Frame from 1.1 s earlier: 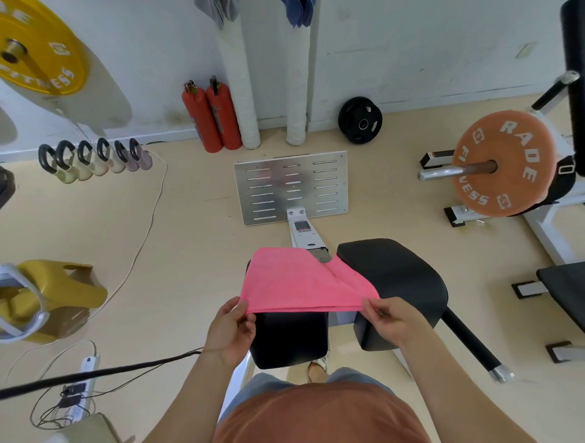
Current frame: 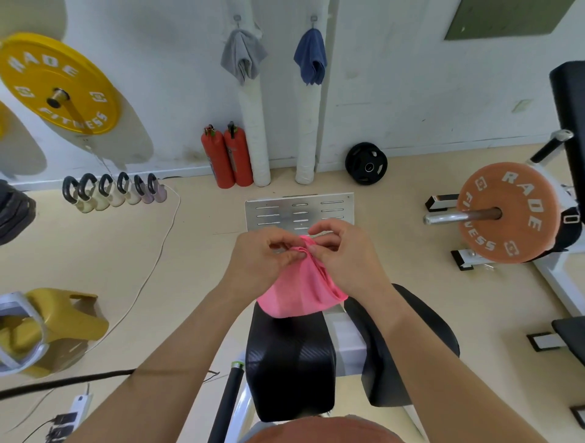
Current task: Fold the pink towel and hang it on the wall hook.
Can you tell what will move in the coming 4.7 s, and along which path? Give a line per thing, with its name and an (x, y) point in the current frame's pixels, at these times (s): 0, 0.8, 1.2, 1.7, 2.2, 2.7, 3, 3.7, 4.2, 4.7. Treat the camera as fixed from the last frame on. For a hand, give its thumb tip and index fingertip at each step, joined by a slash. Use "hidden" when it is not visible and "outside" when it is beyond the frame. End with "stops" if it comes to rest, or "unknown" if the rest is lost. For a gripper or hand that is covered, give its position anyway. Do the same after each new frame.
pink towel: (301, 286) (276, 255) (286, 259) (295, 256) (279, 267) (287, 349) (286, 365) (284, 331) (287, 327) (290, 344)
left hand: (305, 255)/(307, 243) (278, 221)/(282, 210) (264, 223)/(264, 214) (259, 218)/(255, 216) (254, 302)/(258, 295) (252, 404)/(256, 400) (260, 421)/(259, 419) (280, 336)/(272, 325) (302, 358)/(279, 355) (295, 313)/(288, 324)
right hand: (304, 243)/(306, 234) (310, 255)/(305, 240) (327, 260)/(339, 260) (322, 221)/(329, 217) (329, 291)/(327, 288) (337, 412)/(331, 398) (329, 422)/(334, 425) (312, 317)/(305, 315) (290, 307)/(281, 295) (311, 339)/(304, 325)

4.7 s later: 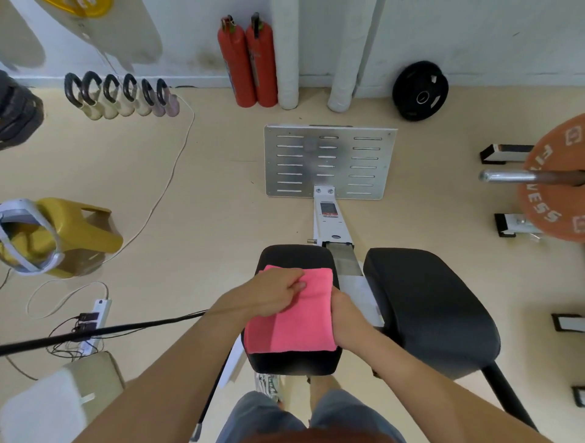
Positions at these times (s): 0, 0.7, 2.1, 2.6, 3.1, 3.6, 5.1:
pink towel: (294, 313) (300, 308) outside outside outside outside outside
left hand: (304, 282)/(294, 294) (304, 270)/(296, 275) outside outside outside outside unknown
right hand: (319, 310)/(313, 291) (319, 270)/(310, 267) outside outside outside outside unknown

